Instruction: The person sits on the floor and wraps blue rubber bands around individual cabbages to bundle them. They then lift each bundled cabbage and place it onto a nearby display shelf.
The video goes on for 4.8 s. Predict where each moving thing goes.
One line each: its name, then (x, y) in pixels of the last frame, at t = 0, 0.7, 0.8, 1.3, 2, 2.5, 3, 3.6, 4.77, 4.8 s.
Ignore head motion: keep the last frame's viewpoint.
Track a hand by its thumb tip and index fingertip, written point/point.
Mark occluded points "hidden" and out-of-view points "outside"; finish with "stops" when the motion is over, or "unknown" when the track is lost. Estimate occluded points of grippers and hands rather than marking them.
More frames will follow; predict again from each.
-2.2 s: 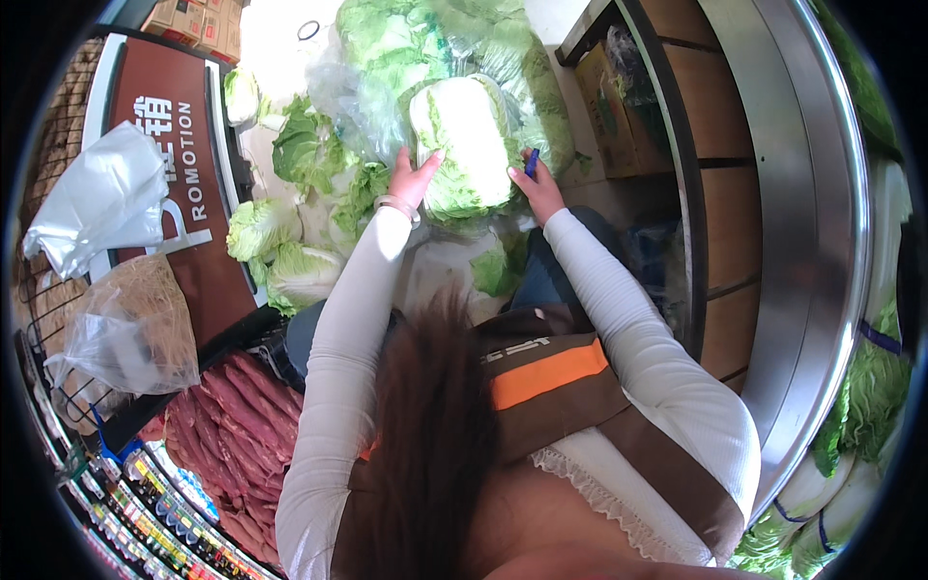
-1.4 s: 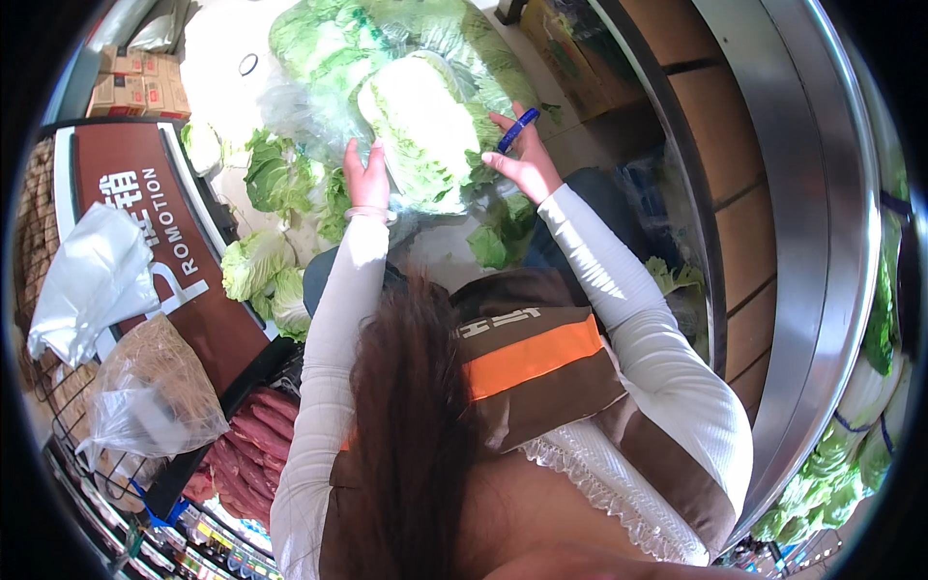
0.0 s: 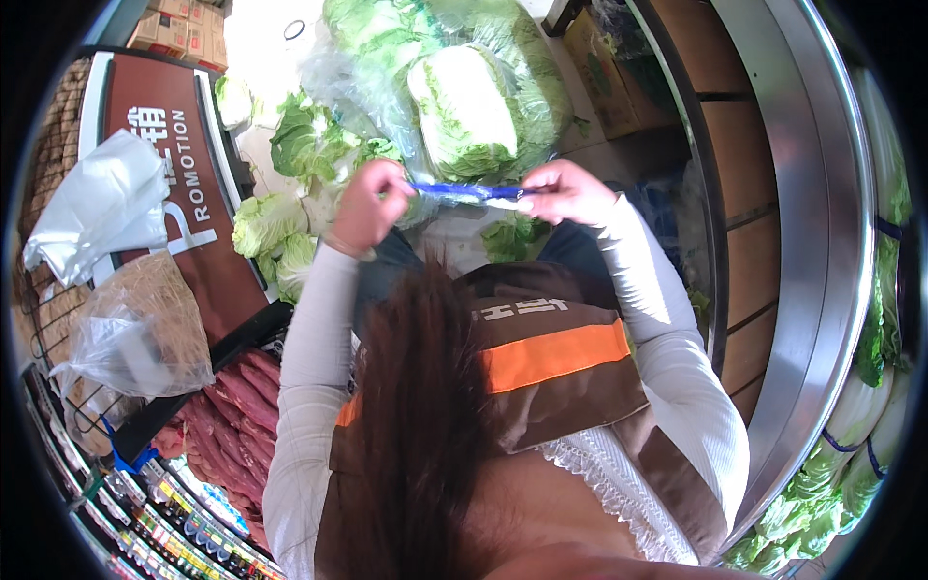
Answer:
pale green napa cabbage: (464, 112) (464, 112) (464, 112) (486, 106) (485, 105) (482, 107) (477, 105) (495, 112) (496, 93) (494, 95)
roll of blue binding tape: (531, 194) (567, 101) (579, 103) (563, 111) (548, 102) (539, 101) (530, 99) (544, 94) (526, 90) (527, 86)
left hand: (400, 188)/(397, 188) (414, 128)/(409, 131) (435, 119)/(427, 121) (453, 115)/(451, 115) (454, 97)/(471, 110) (438, 106)/(460, 115) (489, 132)/(444, 101) (467, 103)/(474, 113) (523, 140)/(527, 127) (525, 141)/(529, 124)
right hand: (521, 205)/(530, 211) (559, 99)/(577, 99) (571, 100)/(588, 100) (552, 105)/(571, 105) (540, 91)/(548, 113) (523, 89)/(531, 104) (511, 92)/(525, 107) (527, 89)/(538, 103) (519, 95)/(524, 86) (517, 90)/(525, 80)

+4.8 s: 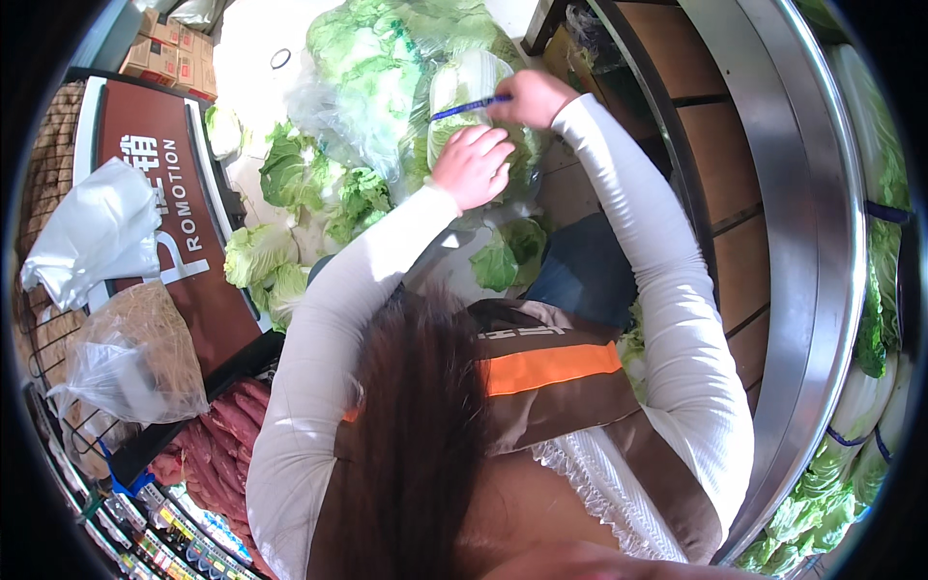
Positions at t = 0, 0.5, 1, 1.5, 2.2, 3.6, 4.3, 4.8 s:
pale green napa cabbage: (468, 119) (462, 116) (428, 128) (429, 123) (420, 123) (384, 123) stops
roll of blue binding tape: (505, 107) (506, 83) (489, 106) (488, 126) (473, 110) (429, 82) stops
left hand: (505, 163)/(507, 146) (499, 161)/(506, 136) (423, 160)/(433, 131) (418, 153)/(427, 129) (451, 145)/(453, 143) (374, 111)/(367, 110) (375, 98)/(368, 97) (368, 101)/(368, 97)
right hand: (494, 112)/(502, 101) (485, 80)/(511, 78) (464, 99)/(493, 103) (464, 111)/(482, 122) (443, 94)/(469, 104) (402, 69)/(422, 69) stops

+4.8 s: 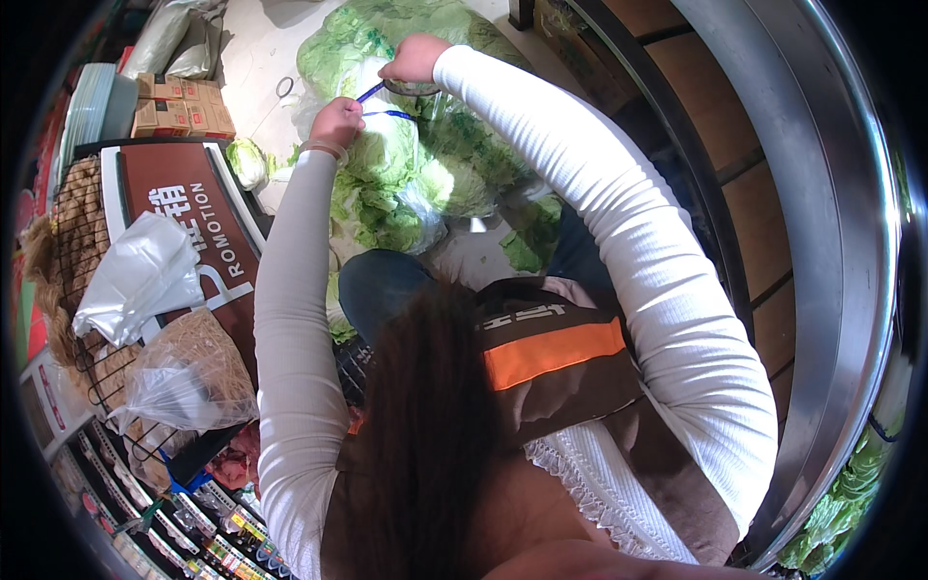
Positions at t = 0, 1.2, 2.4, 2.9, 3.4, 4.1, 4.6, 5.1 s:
pale green napa cabbage: (381, 130) (381, 130) (376, 131) (373, 136) (372, 135) (428, 145) (429, 135) (416, 118)
roll of blue binding tape: (412, 83) (408, 92) (449, 124) (448, 138) (423, 140) (480, 194) (461, 170) (448, 162)
left hand: (362, 114)/(362, 109) (355, 112)/(346, 109) (353, 123)/(332, 125) (346, 133)/(333, 130) (343, 131)/(334, 129) (422, 114)/(406, 103) (426, 113)/(399, 87) (434, 109)/(393, 63)
right hand: (377, 76)/(403, 75) (383, 80)/(401, 77) (424, 108)/(437, 119) (430, 125)/(437, 132) (408, 127)/(417, 135) (470, 165)/(470, 175) (447, 152)/(455, 160) (433, 146)/(431, 165)

